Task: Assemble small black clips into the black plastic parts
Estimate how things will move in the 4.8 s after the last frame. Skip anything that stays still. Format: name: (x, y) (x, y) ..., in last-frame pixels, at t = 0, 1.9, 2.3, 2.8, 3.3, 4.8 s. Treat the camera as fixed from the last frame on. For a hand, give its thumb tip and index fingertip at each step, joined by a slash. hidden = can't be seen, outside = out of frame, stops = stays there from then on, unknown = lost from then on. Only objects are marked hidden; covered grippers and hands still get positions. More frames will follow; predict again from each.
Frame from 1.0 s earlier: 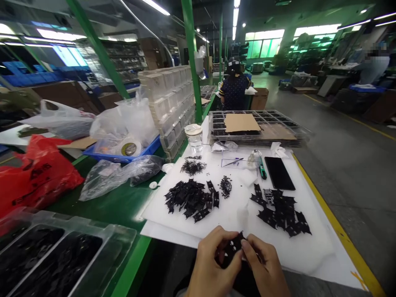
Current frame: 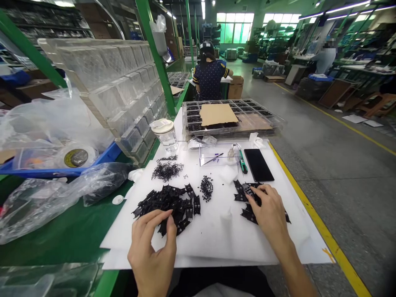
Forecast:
black plastic part: hidden (229, 269) (206, 235) (209, 223) (230, 247) (242, 242)
small black clip: hidden hidden (214, 179) (218, 175) hidden (245, 235)
left hand: (171, 218)/(172, 213) outside/(224, 268) (204, 236)/(205, 228) (206, 213)/(208, 217) (228, 238)/(228, 247) (246, 258)/(242, 237)
right hand: (248, 192)/(248, 188) (245, 199)/(242, 203) (216, 179)/(214, 181) (220, 173)/(218, 176) unknown

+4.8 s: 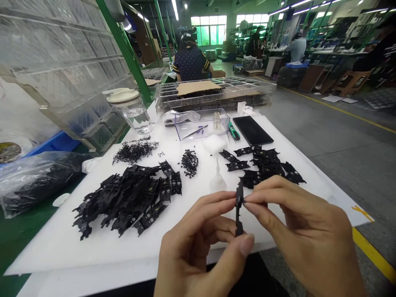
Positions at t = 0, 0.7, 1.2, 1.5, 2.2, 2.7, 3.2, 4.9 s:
black plastic part: (239, 211) (233, 204) (231, 204) (230, 205) (227, 204) (226, 206) (227, 211) (263, 241)
left hand: (249, 236)/(238, 203) (238, 225)/(235, 203) (234, 221)/(234, 203) (235, 222)/(234, 205) (232, 223)/(228, 204) (227, 226)/(228, 208) (230, 234)/(233, 212) outside/(254, 245)
right hand: (245, 204)/(246, 210) (240, 199)/(240, 207) (238, 200)/(239, 209) (235, 201)/(238, 210) (235, 201)/(236, 212) (233, 201)/(233, 209) (233, 203)/(234, 214) unknown

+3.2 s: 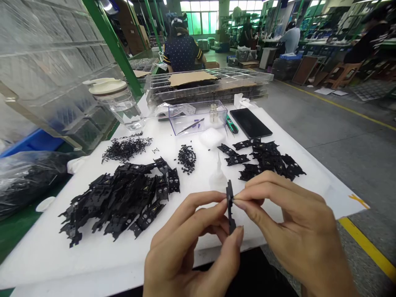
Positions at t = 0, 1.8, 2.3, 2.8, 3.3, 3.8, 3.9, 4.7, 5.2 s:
black plastic part: (231, 208) (276, 242) (280, 256) (286, 276) (278, 275) (223, 254) (220, 248) (215, 233) (213, 227)
small black clip: hidden hidden hidden (205, 168) (206, 161) (252, 204) (243, 212) (220, 213) (220, 207)

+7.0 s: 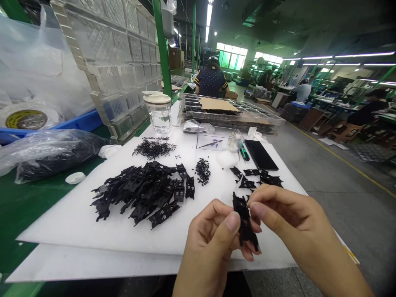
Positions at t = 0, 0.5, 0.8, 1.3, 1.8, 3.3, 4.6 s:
black plastic part: (245, 221) (246, 225) (244, 224) (242, 221) (246, 223) (249, 222) (254, 227)
left hand: (240, 207)/(241, 230) (243, 210)/(239, 232) (240, 208)/(238, 228) (241, 207)/(241, 228) (246, 212)/(238, 226) (249, 213)/(244, 227) (250, 213)/(248, 227)
right hand: (245, 204)/(247, 214) (246, 201)/(232, 203) (245, 201)/(240, 192) (247, 209)/(244, 214) (248, 211)/(247, 218) (251, 217)/(252, 221) (257, 210)/(244, 203)

